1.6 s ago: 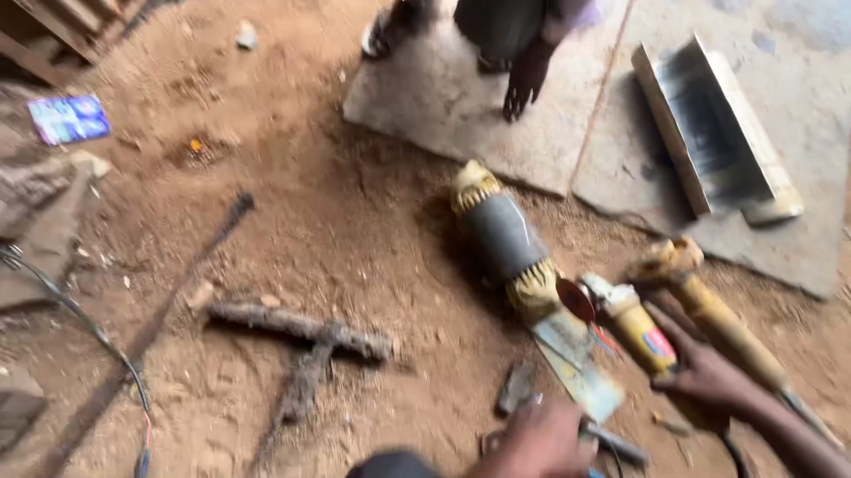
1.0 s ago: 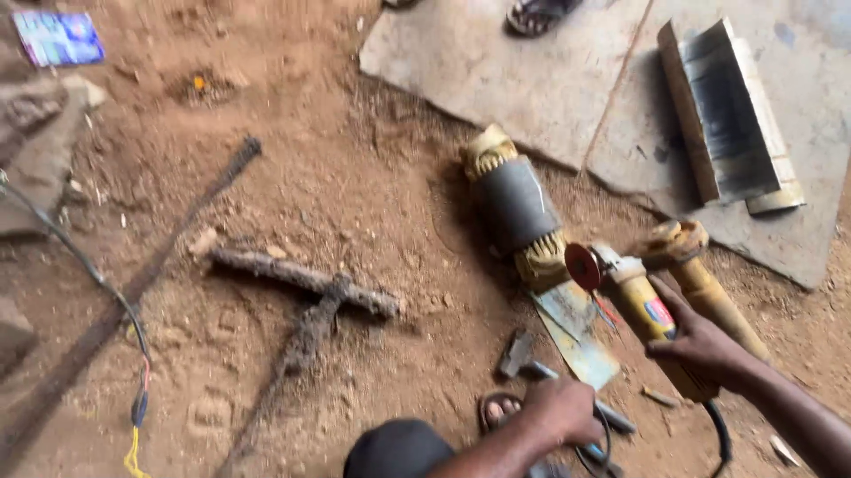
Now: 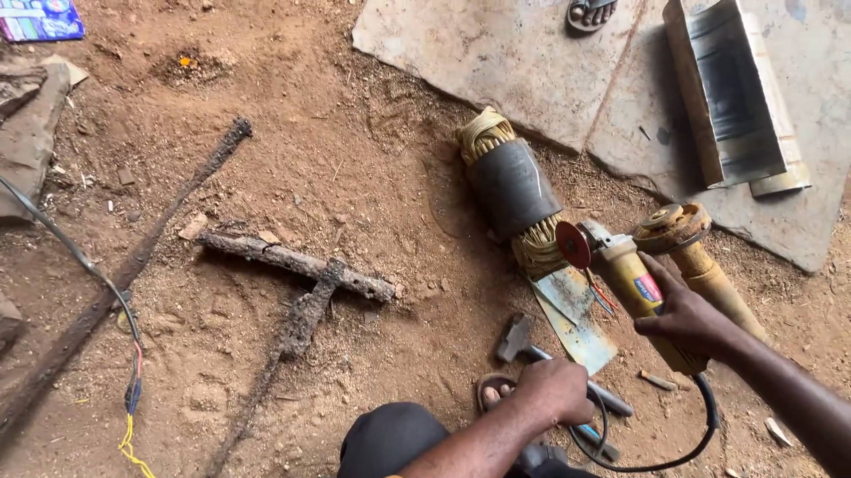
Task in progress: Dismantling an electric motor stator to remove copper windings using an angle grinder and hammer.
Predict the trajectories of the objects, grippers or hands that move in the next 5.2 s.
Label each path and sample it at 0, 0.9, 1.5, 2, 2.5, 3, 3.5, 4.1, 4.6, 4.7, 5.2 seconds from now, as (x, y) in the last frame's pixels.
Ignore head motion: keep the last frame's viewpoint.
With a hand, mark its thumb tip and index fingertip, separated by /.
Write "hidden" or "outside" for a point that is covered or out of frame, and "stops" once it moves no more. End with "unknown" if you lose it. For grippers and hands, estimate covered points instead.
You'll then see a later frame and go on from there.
yellow angle grinder: (636, 287) (633, 284) (657, 292) (672, 313) (660, 300) (654, 294) (651, 291) (651, 292) stops
motor stator with windings: (513, 187) (513, 187) (513, 187) (534, 169) (533, 164) (518, 175) (512, 176) (510, 180) stops
left hand: (578, 412)/(565, 401) (581, 412)/(566, 402) (564, 394)/(549, 387) (547, 267)/(539, 240) (544, 258)/(546, 239) (526, 259)/(551, 251) (526, 263)/(544, 249) (525, 263)/(544, 249) (524, 263)/(541, 251) (529, 266)/(542, 253) (526, 259)/(542, 251)
right hand: (634, 326)/(647, 251) (634, 323)/(645, 250) (656, 340)/(664, 267) (669, 354)/(683, 287) (658, 343)/(672, 267) (656, 339)/(668, 263) (658, 331)/(663, 255) (658, 331)/(660, 255) (653, 334)/(656, 259) stops

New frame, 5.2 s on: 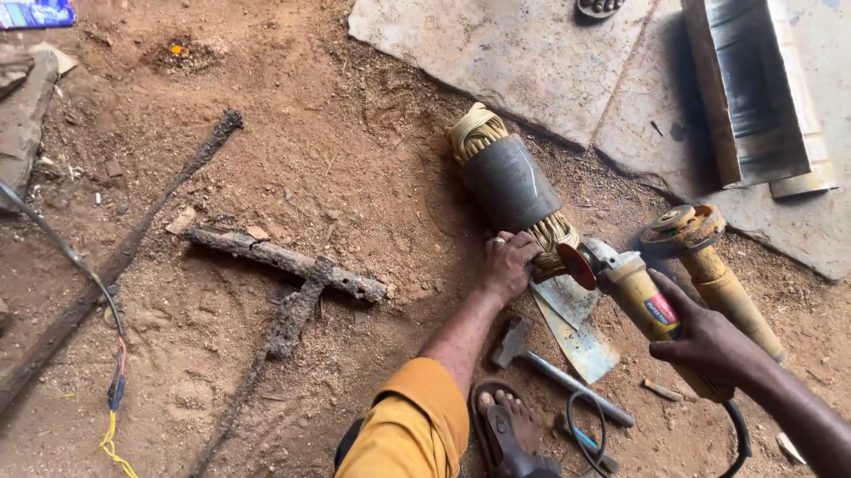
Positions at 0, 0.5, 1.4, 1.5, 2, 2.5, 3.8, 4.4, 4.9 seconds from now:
yellow angle grinder: (648, 308) (645, 302) (639, 301) (638, 301) (637, 302) (631, 299) (628, 301) (632, 296) (630, 293)
left hand: (525, 261)/(542, 254) (519, 277)/(521, 272) (558, 410)/(558, 401) (559, 410)/(557, 399) (559, 406)/(556, 397) (558, 403)/(551, 395) (554, 400)/(545, 390) (567, 404)/(546, 394) (560, 396)/(544, 385)
right hand: (651, 349)/(660, 270) (647, 343)/(655, 264) (641, 344)/(653, 266) (639, 344)/(650, 266) (638, 343)/(652, 267) (632, 340)/(646, 263) (629, 341)/(640, 263) (636, 336)/(639, 258) (637, 335)/(642, 258)

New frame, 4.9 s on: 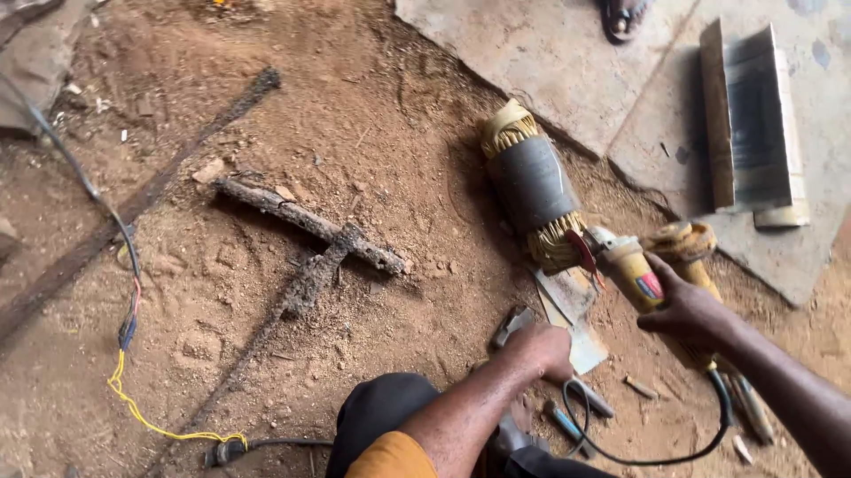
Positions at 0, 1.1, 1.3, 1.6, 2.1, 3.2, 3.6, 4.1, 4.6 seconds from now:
yellow angle grinder: (638, 287) (695, 299) (727, 332) (716, 360) (712, 355) (690, 348) (689, 348) (682, 346) (678, 347)
motor stator with windings: (533, 183) (533, 183) (533, 183) (530, 182) (529, 180) (542, 176) (555, 177) stops
left hand: (564, 381)/(548, 370) (554, 355)/(553, 349) (557, 307)/(545, 298) (594, 279)/(571, 220) (567, 261)/(553, 244) (555, 264)/(539, 243) (548, 250)/(538, 253) (525, 251)/(508, 250) (503, 257)/(490, 257)
right hand: (643, 327)/(652, 255) (678, 338)/(708, 272) (708, 367)/(749, 311) (700, 391)/(739, 341) (695, 389)/(738, 332) (677, 386)/(713, 330) (680, 387)/(713, 331) (674, 383)/(706, 326) (668, 384)/(699, 327)

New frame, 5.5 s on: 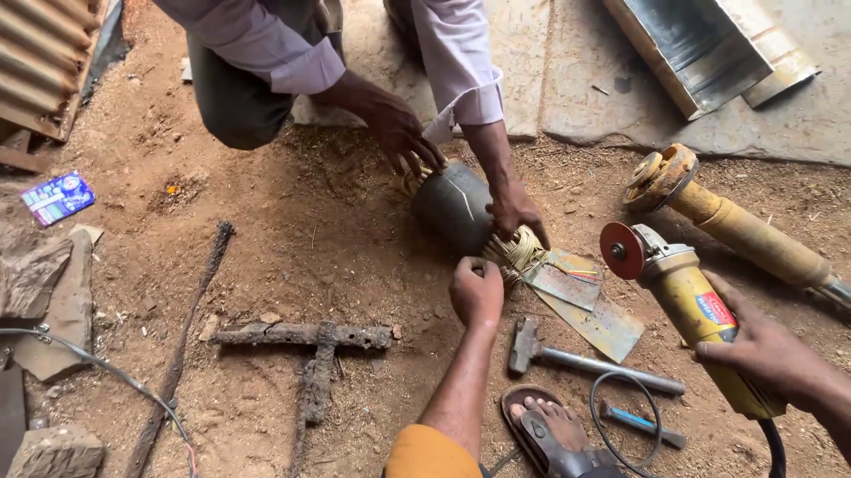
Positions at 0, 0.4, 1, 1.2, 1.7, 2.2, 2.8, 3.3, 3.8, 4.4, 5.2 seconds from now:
yellow angle grinder: (694, 308) (696, 310) (669, 313) (676, 318) (668, 317) (596, 304) (587, 294) (580, 296) stops
motor stator with windings: (459, 208) (458, 216) (435, 237) (435, 237) (442, 235) (436, 233) stops
left hand: (489, 265)/(488, 266) (521, 265)/(520, 269) (441, 283)/(439, 287) (437, 276)/(432, 280) (440, 273)/(436, 265) (442, 271)/(445, 261) (444, 267)/(445, 262) (445, 264)/(447, 265) (442, 268)/(445, 263) (445, 271)/(446, 264) (448, 273)/(448, 262)
right hand: (698, 353)/(718, 281) (696, 359)/(714, 277) (685, 363)/(679, 280) (690, 368)/(686, 282) (681, 364)/(681, 287) (615, 349)/(590, 267) (610, 335)/(586, 259) (601, 337)/(578, 259) (592, 335)/(567, 256) (598, 335)/(573, 257) (600, 333)/(576, 256)

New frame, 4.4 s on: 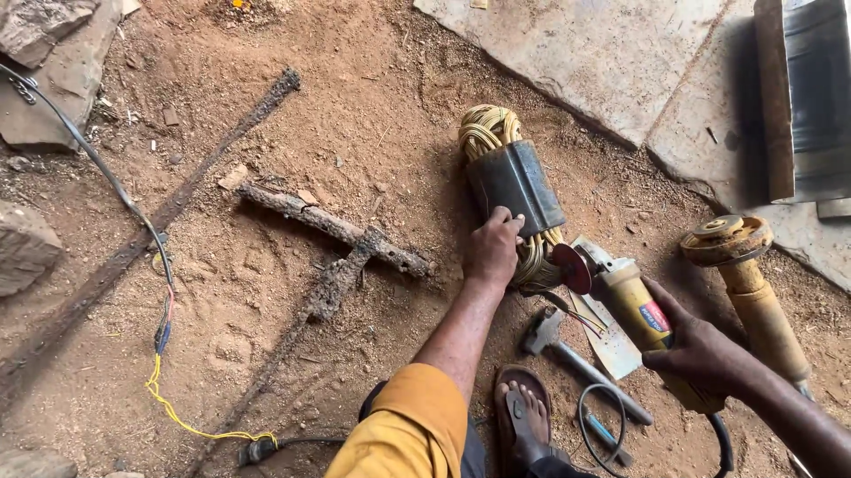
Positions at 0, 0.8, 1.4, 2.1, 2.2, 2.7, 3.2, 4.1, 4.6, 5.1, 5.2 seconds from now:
yellow angle grinder: (640, 313) (639, 313) (640, 314) (619, 307) (622, 310) (646, 315) (705, 350) (680, 343) (675, 341) (668, 331) (678, 316)
motor stator with windings: (515, 190) (515, 189) (515, 188) (511, 190) (515, 181) (527, 186) (528, 195) (511, 186) (501, 181) (498, 175) (506, 157)
left hand: (513, 230)/(515, 223) (515, 233)/(519, 223) (513, 232)/(519, 221) (506, 231)/(520, 211) (510, 227)/(517, 211) (525, 230)/(528, 215) (555, 175)/(485, 169) (546, 191)/(515, 135) (526, 177)/(470, 133) (534, 173)/(449, 141) (536, 165)/(458, 137)
right hand: (643, 357)/(651, 277) (647, 356)/(654, 278) (648, 358)/(654, 279) (636, 358)/(639, 281) (633, 363)/(636, 283) (657, 364)/(662, 284) (696, 401)/(729, 330) (679, 388)/(697, 316) (684, 386)/(696, 318) (671, 375)/(689, 308) (678, 363)/(698, 293)

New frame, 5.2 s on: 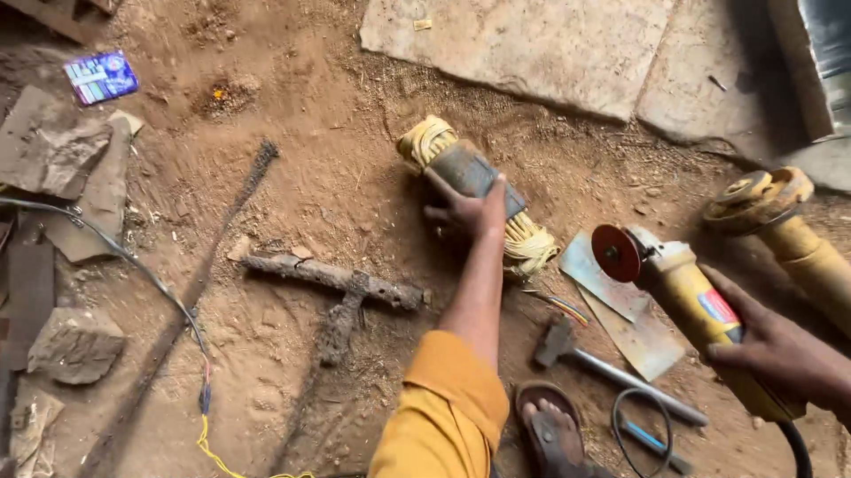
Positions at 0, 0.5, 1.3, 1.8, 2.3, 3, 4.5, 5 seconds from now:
yellow angle grinder: (697, 307) (673, 311) (645, 300) (644, 297) (637, 292) (639, 297) stops
left hand: (502, 188)/(423, 182) (480, 201)/(411, 204) (484, 212)/(439, 186) stops
right hand: (704, 359)/(717, 277) (689, 363)/(693, 275) (661, 352)/(654, 261) (652, 344)/(648, 255) (648, 339)/(637, 251) (648, 345)/(644, 256) stops

